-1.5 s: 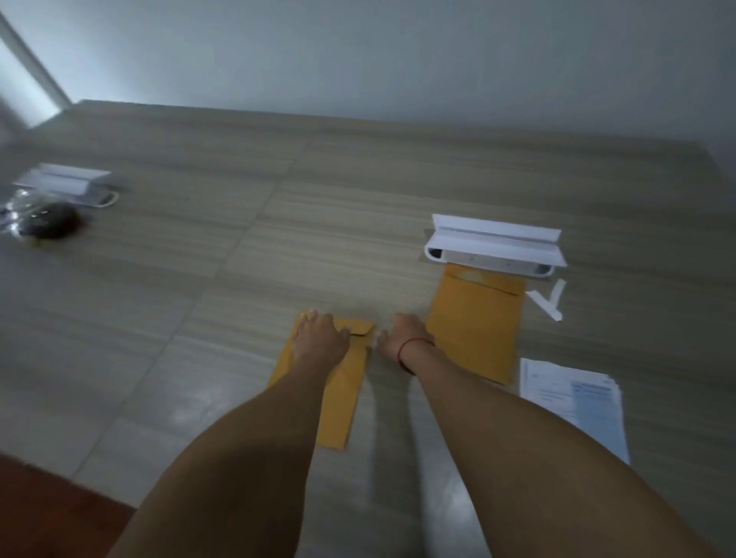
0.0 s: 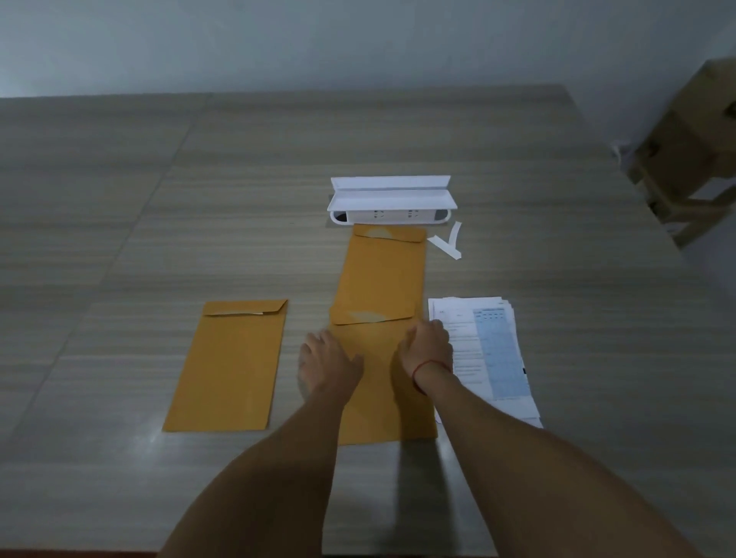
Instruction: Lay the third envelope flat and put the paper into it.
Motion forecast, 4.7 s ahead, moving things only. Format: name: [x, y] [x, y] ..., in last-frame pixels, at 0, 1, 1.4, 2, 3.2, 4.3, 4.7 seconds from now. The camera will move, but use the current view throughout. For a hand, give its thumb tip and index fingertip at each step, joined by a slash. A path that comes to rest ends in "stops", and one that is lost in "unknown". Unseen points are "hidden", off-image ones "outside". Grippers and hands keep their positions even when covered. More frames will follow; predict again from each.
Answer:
brown paper envelope: [382, 374] [373, 341] [391, 342] [402, 354] stops
printed sheets with blue panel: [483, 357] [483, 357] [483, 357] [483, 368] [479, 367] [461, 323] [399, 297]
left hand: [359, 354]/[327, 343] [375, 322]/[351, 284] [386, 315]/[369, 307] [470, 360]/[435, 334] [468, 361]/[437, 333] [435, 304]/[436, 308] [375, 283]/[370, 281]
right hand: [409, 337]/[409, 331] [394, 326]/[399, 285] [439, 307]/[429, 306] [482, 350]/[500, 353] [472, 350]/[506, 342] [472, 311]/[471, 303] [420, 313]/[423, 308]

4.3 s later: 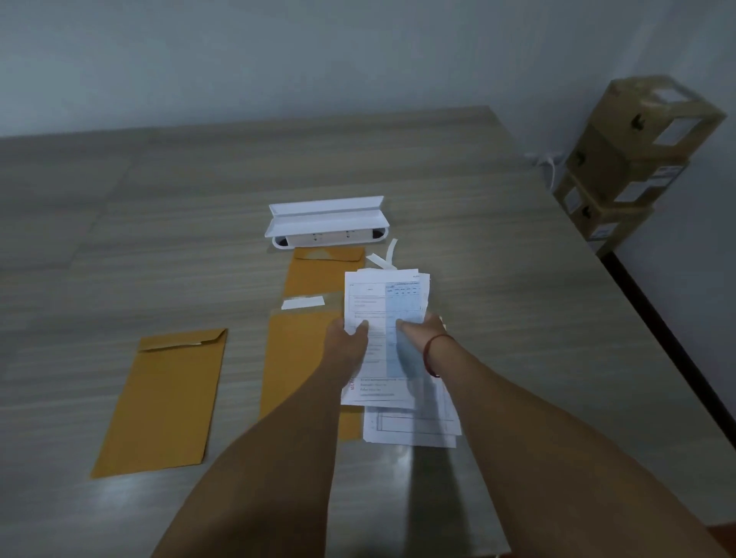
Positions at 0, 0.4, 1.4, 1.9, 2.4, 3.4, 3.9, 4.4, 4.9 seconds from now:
brown paper envelope: [305, 368] [305, 368] [292, 348] [287, 352] [292, 346] [295, 344] [295, 345] [295, 348] [312, 355]
printed sheets with blue panel: [384, 337] [334, 320] [335, 251] [330, 254] [313, 282] [325, 297] [324, 302] hidden hidden
white adhesive backing strip: [304, 303] hidden hidden hidden hidden hidden hidden [316, 296] [325, 301]
left hand: [364, 320]/[367, 324] [308, 305]/[305, 302] [313, 338]/[301, 312] [307, 337]/[304, 317] [305, 310]/[305, 311] [307, 305]/[308, 307] [304, 306]/[306, 308] [307, 310]/[306, 311] [319, 320]/[313, 316]
right hand: [401, 324]/[402, 316] [356, 330]/[361, 325] [350, 268]/[351, 265] [340, 274]/[343, 271] [328, 292]/[335, 291] [339, 297]/[343, 290] [339, 292]/[334, 293] [334, 314]/[338, 316] [347, 315]/[345, 317]

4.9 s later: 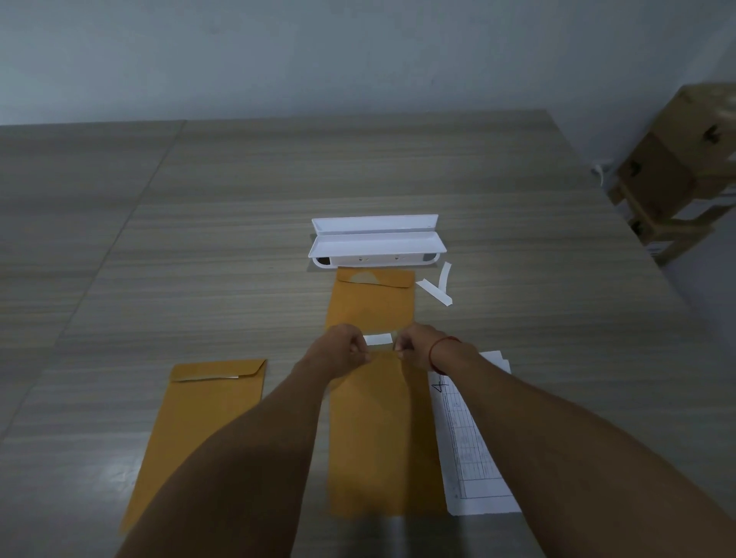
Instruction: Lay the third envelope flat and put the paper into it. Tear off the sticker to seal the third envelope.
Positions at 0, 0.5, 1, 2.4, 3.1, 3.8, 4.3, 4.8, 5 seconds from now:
brown paper envelope: [384, 428] [392, 434] [388, 431] [384, 429] [391, 436] [376, 434] [372, 417] [372, 337] [375, 329]
white adhesive backing strip: [378, 339] [379, 344] [372, 343] [435, 293] stops
left hand: [370, 359]/[363, 354] [368, 362]/[363, 358] [364, 359]/[349, 330] [369, 367]/[356, 331] [367, 395]/[378, 366] [347, 399]/[318, 374] [361, 397]/[327, 394] [360, 308]/[328, 291] [364, 305]/[332, 291]
right hand: [400, 354]/[396, 355] [409, 355]/[398, 351] [382, 341]/[389, 338] [428, 320]/[426, 309] [409, 410]/[383, 364] [423, 399]/[424, 373] [392, 386]/[408, 375] [403, 311]/[408, 297] [391, 300]/[409, 288]

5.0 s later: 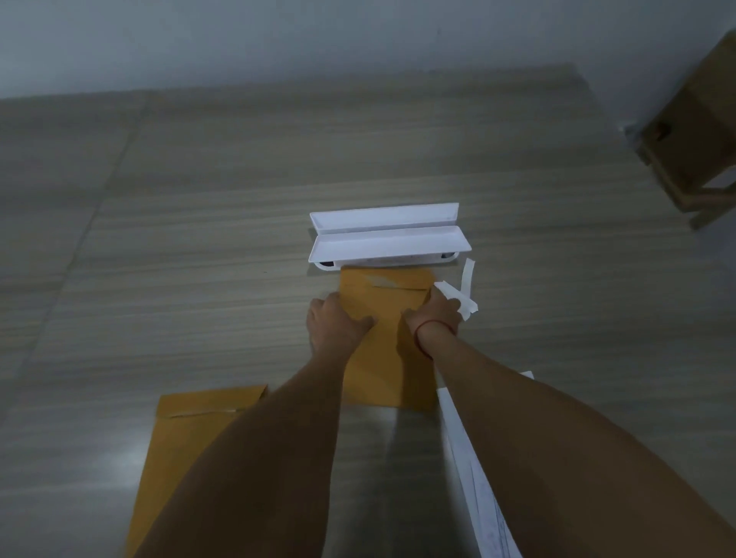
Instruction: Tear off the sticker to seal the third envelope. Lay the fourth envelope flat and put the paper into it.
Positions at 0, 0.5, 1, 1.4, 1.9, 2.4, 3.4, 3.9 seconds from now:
brown paper envelope: [184, 454] [184, 454] [235, 455] [242, 458] [339, 442] [396, 469] [395, 467] [394, 479]
white sheets with printed table: [474, 472] [474, 472] [474, 472] [474, 472] [474, 472] [474, 472] [474, 472] [543, 509]
left hand: [376, 316]/[338, 299] [353, 325]/[314, 314] [190, 453]/[156, 452] [175, 465]/[138, 468] [298, 449]/[269, 444] [365, 471]/[349, 454] [382, 423]/[358, 370] [424, 428]/[416, 407]
right hand: [407, 309]/[426, 292] [402, 310]/[419, 302] [259, 451]/[267, 457] [224, 472]/[249, 454] [354, 452]/[381, 417] [427, 454]/[435, 434] [402, 417]/[400, 364] [494, 402]/[491, 385]

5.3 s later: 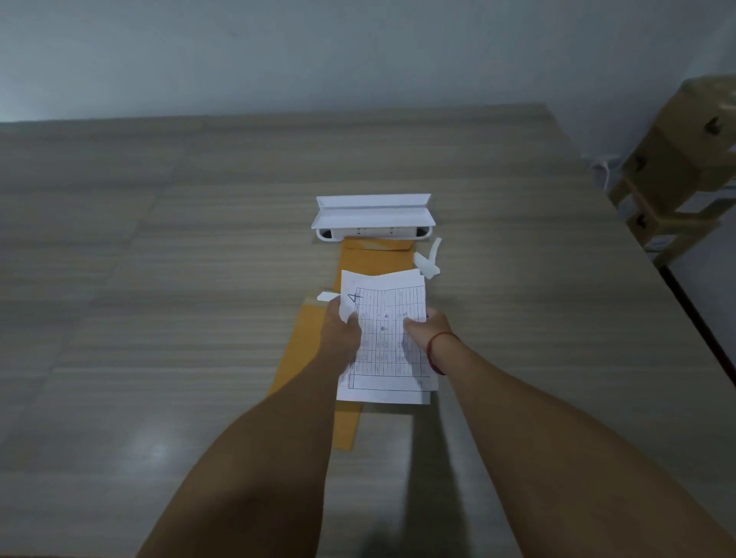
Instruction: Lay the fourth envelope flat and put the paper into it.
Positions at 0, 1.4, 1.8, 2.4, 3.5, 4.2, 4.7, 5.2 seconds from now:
brown paper envelope: [308, 357] [326, 377] [329, 375] [338, 367] [327, 363] [333, 365] [337, 363] [330, 369]
white sheets with printed table: [385, 337] [356, 257] [360, 274] [359, 275] [350, 288] [347, 294] [350, 294] [354, 307]
left hand: [351, 311]/[341, 296] [335, 339]/[327, 315] [335, 323]/[329, 315] [336, 311]/[331, 311] [330, 301]/[328, 303] [329, 306]/[329, 309] stops
right hand: [408, 319]/[408, 312] [382, 263]/[380, 262] [385, 276]/[386, 274] [386, 274]/[384, 270] [369, 294]/[372, 289] [369, 291]/[373, 281] [368, 294]/[373, 287] [364, 306]/[362, 302]

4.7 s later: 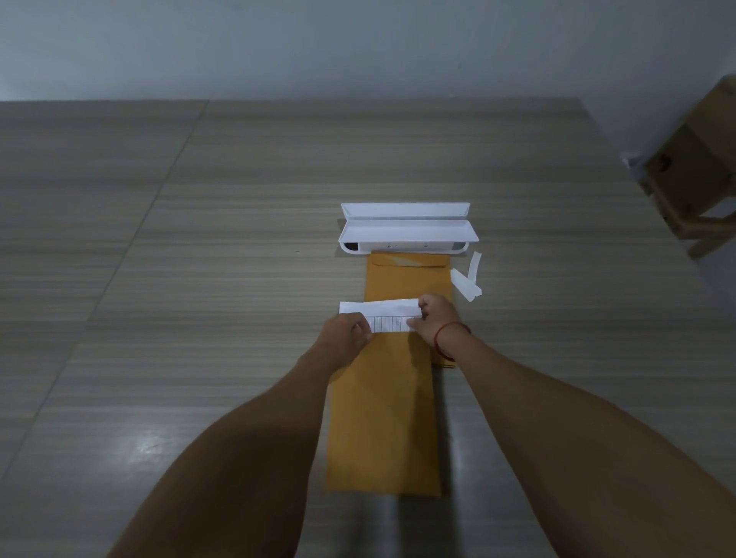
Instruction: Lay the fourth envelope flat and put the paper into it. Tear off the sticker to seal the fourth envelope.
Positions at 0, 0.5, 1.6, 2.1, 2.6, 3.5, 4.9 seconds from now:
brown paper envelope: [383, 411] [375, 417] [380, 414] [398, 421] [401, 420] [397, 408] [399, 409]
white sheets with printed table: [383, 318] [387, 332] [390, 328] [388, 340] hidden hidden hidden
white adhesive backing strip: hidden hidden hidden [389, 329] [394, 328] [399, 321] [466, 286]
left hand: [364, 333]/[364, 338] [367, 336]/[366, 339] [375, 334]/[372, 338] [378, 355]/[370, 343] [383, 354]/[377, 343] [386, 343]/[381, 325] [394, 354]/[374, 312]
right hand: [408, 322]/[413, 313] [404, 336]/[400, 329] [414, 329]/[404, 327] [404, 339]/[401, 336] [408, 342]/[407, 343] [424, 340]/[418, 334] [450, 307]/[460, 285]

